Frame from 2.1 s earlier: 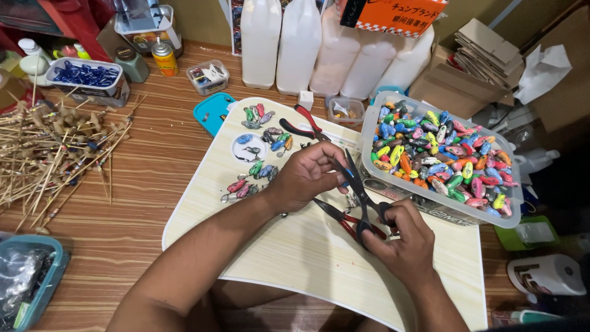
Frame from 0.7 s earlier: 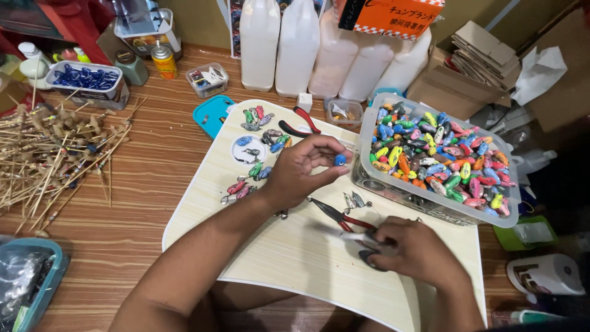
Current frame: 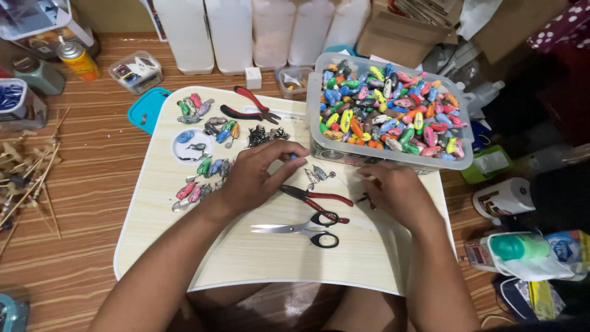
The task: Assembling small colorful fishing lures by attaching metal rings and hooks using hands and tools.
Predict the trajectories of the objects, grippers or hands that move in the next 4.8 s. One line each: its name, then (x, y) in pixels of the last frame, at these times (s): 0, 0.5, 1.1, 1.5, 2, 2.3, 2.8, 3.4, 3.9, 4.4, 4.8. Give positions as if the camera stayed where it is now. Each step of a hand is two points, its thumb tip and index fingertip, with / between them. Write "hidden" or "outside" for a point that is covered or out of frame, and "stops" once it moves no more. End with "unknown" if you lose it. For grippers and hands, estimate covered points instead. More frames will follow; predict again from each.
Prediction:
blue lure body: (293, 157) (294, 151) (303, 154) (300, 153) (285, 144) (290, 150) (302, 161) (305, 167) (306, 172) (305, 177) (304, 179)
metal hook with wire and spinner: hidden (340, 174) (344, 174) (326, 165) (313, 167) (313, 169) (309, 174) (312, 176) (313, 180) (313, 184) (308, 189)
left hand: (302, 161)/(305, 155) (300, 157)/(300, 141) (297, 158)/(305, 135) (285, 154)/(301, 139) (270, 146)/(288, 130) (276, 154)/(291, 139) (288, 163)/(307, 151) (290, 171)/(308, 157) (291, 175)/(308, 162) (291, 177)/(304, 169) (292, 179)/(297, 173)
right hand: (370, 191)/(361, 176) (347, 185)/(345, 174) (360, 178)/(351, 169) (333, 171)/(335, 166) (315, 176)/(319, 167) (315, 178)/(318, 169) (311, 180)/(315, 172) (313, 182)/(316, 176) (313, 185)/(316, 179) (313, 188)/(314, 182) (309, 192)/(307, 188)

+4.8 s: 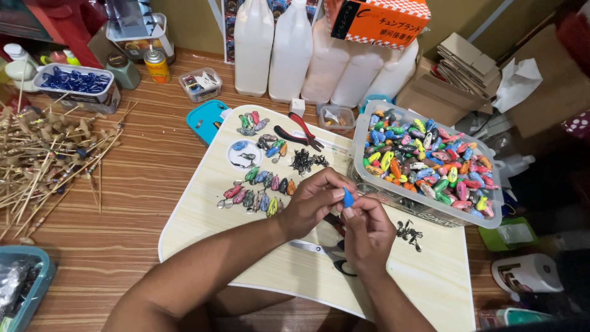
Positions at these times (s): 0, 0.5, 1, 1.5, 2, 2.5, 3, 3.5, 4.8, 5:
blue lure body: (348, 198) (351, 201) (342, 181) (343, 184) (345, 182) (352, 188) (345, 190) (343, 188) (344, 199) (343, 200)
metal hook with wire and spinner: (348, 208) (349, 210) (342, 198) (337, 202) (336, 203) (351, 197) (362, 191) (355, 192) (356, 205) (357, 205)
left hand: (338, 195)/(344, 191) (343, 201)/(344, 203) (333, 177)/(349, 172) (344, 202)/(347, 177) (345, 196)/(348, 175) (352, 199)/(353, 183) (348, 197)/(351, 188) (344, 196)/(350, 183) (347, 207)/(350, 200) (348, 209)/(351, 202)
right hand: (348, 211)/(347, 207) (353, 211)/(351, 205) (344, 209)/(342, 196) (334, 215)/(339, 204) (334, 214)/(340, 208) (352, 202)/(355, 193) (376, 197)/(383, 194) (356, 200)/(360, 183) (363, 206)/(361, 208) (363, 208)/(361, 215)

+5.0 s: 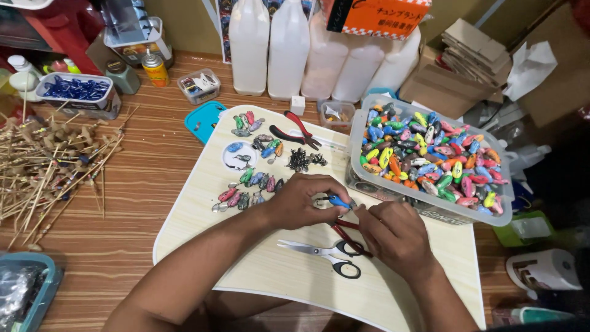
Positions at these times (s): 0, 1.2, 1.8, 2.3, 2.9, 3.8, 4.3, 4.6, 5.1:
blue lure body: (338, 202) (341, 203) (343, 204) (355, 197) (365, 194) stops
metal hook with wire and spinner: (353, 207) (356, 205) (329, 199) (341, 192) (352, 191) (357, 196) stops
left hand: (343, 210)/(346, 203) (345, 213)/(346, 204) (347, 214)/(350, 199) (349, 211)/(354, 183) (347, 193)/(350, 191) (347, 196)/(353, 202) (351, 199)/(352, 196) (352, 199)/(349, 196) (348, 193)/(354, 192)
right hand: (360, 210)/(358, 216) (365, 214)/(365, 212) (355, 212)/(353, 204) (368, 202)/(365, 195) (373, 200)/(372, 189) (373, 204)/(371, 193) (369, 206)/(367, 195) (368, 206)/(364, 194) (373, 203)/(371, 191)

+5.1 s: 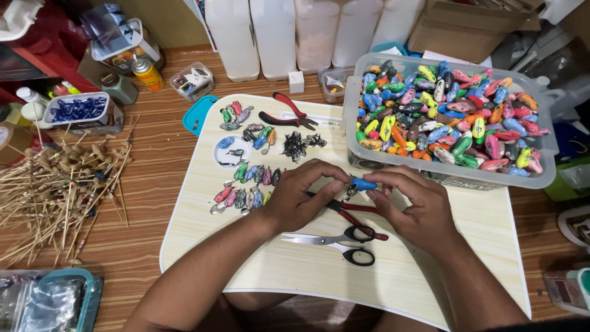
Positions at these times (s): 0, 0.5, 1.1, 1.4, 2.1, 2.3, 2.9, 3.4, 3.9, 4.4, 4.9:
blue lure body: (364, 184) (362, 185) (356, 185) (353, 186) (352, 184) (352, 184) (350, 190) (350, 198) (347, 196) (337, 205) (333, 199)
left hand: (339, 184)/(346, 182) (342, 188)/(351, 178) (338, 187)/(342, 183) (336, 191)/(339, 185) (330, 191)/(333, 187) (333, 190)/(335, 183) (337, 196)/(346, 176) (340, 204)/(346, 189) (337, 204)/(345, 189) (332, 198)/(339, 191) (333, 191)/(336, 193)
right hand: (370, 190)/(365, 177) (368, 191)/(364, 179) (379, 186)/(375, 182) (377, 185)/(376, 182) (379, 180)/(378, 179) (371, 184)/(367, 176) (363, 189)/(358, 184) (360, 191)/(355, 188) (363, 192)/(361, 189) (358, 193)/(356, 190) (354, 190)/(353, 189)

